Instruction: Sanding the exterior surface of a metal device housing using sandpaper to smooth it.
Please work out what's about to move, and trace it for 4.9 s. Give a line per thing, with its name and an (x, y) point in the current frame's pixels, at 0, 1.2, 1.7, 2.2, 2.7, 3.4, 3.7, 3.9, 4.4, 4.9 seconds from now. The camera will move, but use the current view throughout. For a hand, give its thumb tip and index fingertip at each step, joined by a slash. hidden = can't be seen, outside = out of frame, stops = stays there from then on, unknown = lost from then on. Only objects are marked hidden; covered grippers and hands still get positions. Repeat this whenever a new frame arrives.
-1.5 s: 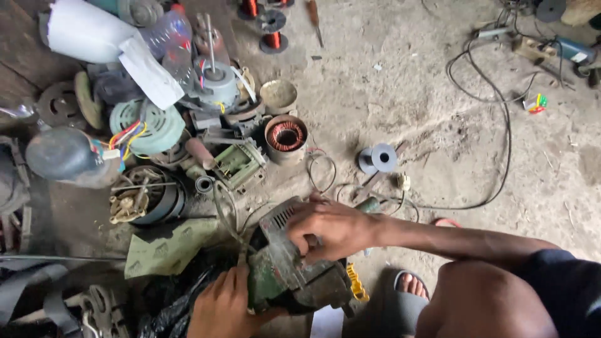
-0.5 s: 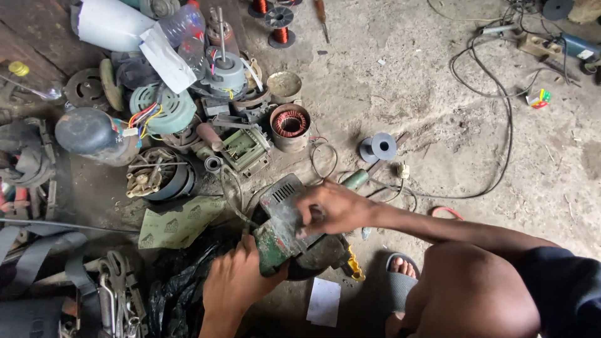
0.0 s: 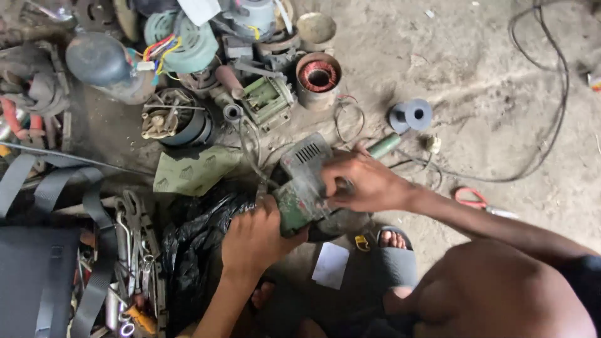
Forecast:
gray and green electric drill: (312, 188) (313, 195) (315, 194) (313, 193) (314, 194) (310, 198) (310, 202) (306, 193) (307, 199) (313, 202)
small piece of sandpaper: (329, 198) (327, 188) (328, 193) (328, 201) (334, 206) (329, 205) (330, 203) (326, 204) (327, 203) (314, 174)
left hand: (306, 226)/(260, 198) (307, 231)/(266, 215) (307, 230)/(267, 210) (308, 232)/(266, 207) (307, 235)/(264, 205) (303, 234)/(260, 212) (302, 236)/(260, 214) (302, 231)/(256, 201) (297, 235)/(255, 211) (298, 238)/(255, 221)
right hand: (335, 205)/(339, 195) (320, 192)/(340, 189) (319, 195)/(337, 191) (328, 207)/(341, 197) (337, 215)/(346, 204) (330, 212)/(342, 203) (326, 211)/(345, 202) (333, 211)/(341, 203) (321, 212)/(344, 201) (313, 179)/(334, 174)

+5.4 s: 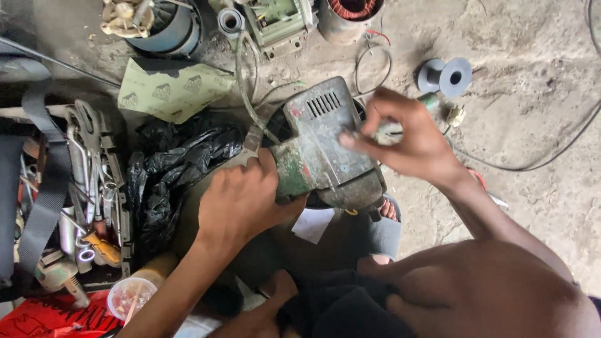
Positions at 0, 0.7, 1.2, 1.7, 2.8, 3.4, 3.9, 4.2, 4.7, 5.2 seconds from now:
gray and green electric drill: (326, 153) (325, 148) (320, 148) (318, 148) (309, 157) (310, 154) (310, 146) (311, 144) (322, 150) (323, 148)
small piece of sandpaper: (351, 135) (318, 111) (329, 153) (330, 143) (322, 140) (336, 145) (333, 158) (331, 161) (312, 120) (331, 151)
left hand: (300, 191)/(255, 159) (305, 187)/(260, 163) (303, 186)/(257, 161) (303, 191)/(252, 154) (298, 197)/(249, 166) (300, 199)/(246, 158) (301, 187)/(253, 166) (306, 196)/(258, 167) (308, 186)/(261, 172) (313, 191)/(261, 157)
right hand: (345, 141)/(371, 142) (314, 115)/(341, 114) (330, 161)/(353, 156) (324, 148)/(353, 145) (320, 150)/(346, 142) (329, 150)/(357, 143) (344, 165)/(353, 157) (338, 164)/(342, 155) (315, 124)/(334, 119) (329, 158)/(352, 152)

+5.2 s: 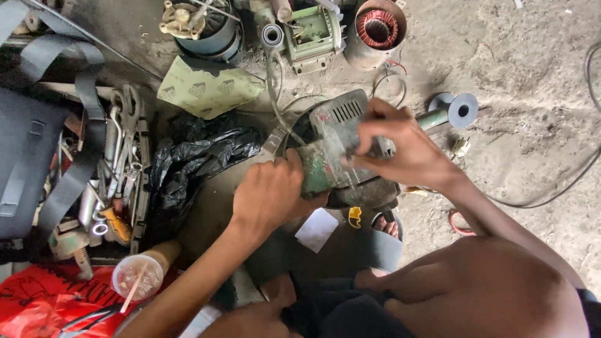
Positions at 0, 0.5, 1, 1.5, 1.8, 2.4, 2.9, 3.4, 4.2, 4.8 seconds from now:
gray and green electric drill: (341, 155) (345, 153) (341, 153) (351, 158) (351, 158) (351, 158) (351, 158) (349, 167) (346, 167) (344, 157)
small piece of sandpaper: (350, 157) (393, 104) (394, 126) (402, 130) (368, 93) (370, 160) (416, 79) (338, 122) (343, 144) (352, 161)
left hand: (326, 194)/(282, 155) (358, 177)/(319, 98) (342, 135)/(321, 90) (261, 101)/(352, 96) (216, 108)/(335, 97) (226, 109)/(327, 88) (303, 200)/(271, 131) (333, 209)/(285, 185) (325, 204)/(284, 182) (323, 197)/(282, 177)
right hand: (347, 163)/(370, 160) (386, 110)/(409, 110) (389, 133)/(403, 129) (395, 141)/(412, 129) (372, 88)/(388, 79) (359, 154)/(387, 130) (405, 92)/(417, 85) (334, 129)/(358, 127) (344, 148)/(363, 147) (356, 168)/(372, 167)

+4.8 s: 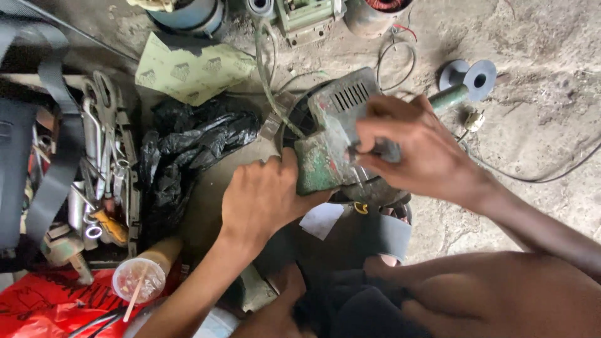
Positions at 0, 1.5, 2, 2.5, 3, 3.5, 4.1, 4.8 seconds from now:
gray and green electric drill: (346, 148) (342, 142) (350, 143) (349, 143) (343, 147) (352, 151) (332, 137) (341, 157)
small piece of sandpaper: (355, 153) (368, 156) (386, 144) (385, 144) (381, 141) (376, 137) (370, 138) (379, 160)
left hand: (324, 191)/(279, 171) (328, 184)/(276, 170) (328, 184)/(280, 173) (329, 181)/(281, 166) (322, 195)/(285, 152) (334, 196)/(293, 168) (324, 195)/(276, 166) (326, 206)/(281, 187)
right hand: (359, 160)/(377, 159) (362, 165)/(389, 161) (372, 152)/(391, 150) (370, 153)/(388, 149) (371, 149)/(378, 141) (373, 147)/(390, 144) (371, 149)/(387, 145) (376, 167)/(408, 168)

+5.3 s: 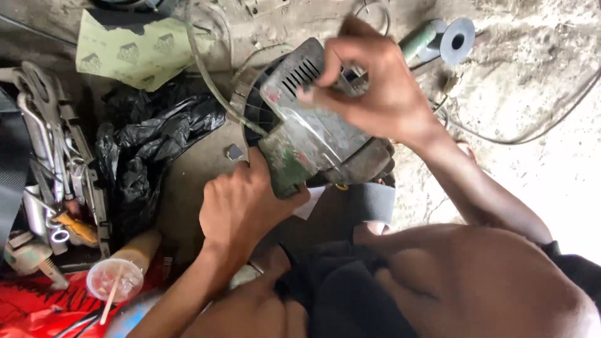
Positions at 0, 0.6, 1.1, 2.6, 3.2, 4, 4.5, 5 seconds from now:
gray and green electric drill: (315, 131) (309, 136) (308, 138) (323, 147) (321, 136) (312, 113) stops
small piece of sandpaper: (308, 89) (366, 119) (347, 91) (352, 97) (367, 58) (346, 113) (335, 108) (345, 119)
left hand: (299, 183)/(249, 168) (290, 185)/(245, 173) (291, 186)/(245, 173) (308, 188)/(258, 182) (300, 190)/(244, 169) (325, 130)/(321, 117) (310, 123)/(312, 103) (317, 133)/(308, 108)
right hand: (303, 96)/(333, 92) (358, 126)/(387, 122) (341, 97)/(368, 101) (374, 101)/(376, 82) (370, 79)/(365, 47) (373, 99)/(382, 52) (359, 129)/(371, 77) (382, 122)/(407, 110)

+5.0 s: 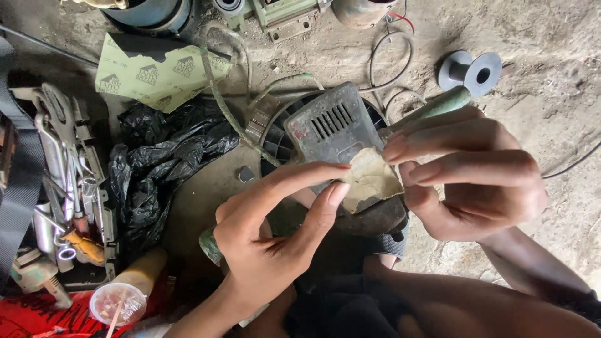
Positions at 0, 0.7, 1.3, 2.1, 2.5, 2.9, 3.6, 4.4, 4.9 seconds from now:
gray and green electric drill: (336, 171) (336, 171) (337, 180) (348, 182) (352, 181) (349, 183) (345, 183) (340, 189) (340, 197)
small piece of sandpaper: (372, 177) (400, 124) (367, 152) (376, 163) (396, 188) (393, 188) (363, 109) (374, 142) (374, 186)
left hand: (342, 192)/(335, 170) (288, 188)/(261, 155) (384, 248)/(281, 124) (374, 237)/(281, 124) (373, 238)/(285, 127) (371, 240)/(281, 127) (368, 242)/(275, 124) (378, 249)/(275, 130) (343, 265)/(280, 118)
right hand: (409, 174)/(441, 173) (398, 132)/(406, 115) (360, 160)/(392, 159) (366, 168)/(404, 171) (388, 196)/(421, 191) (384, 195)/(419, 191) (352, 116)/(369, 112) (376, 145)/(378, 132) (380, 181)/(397, 164)

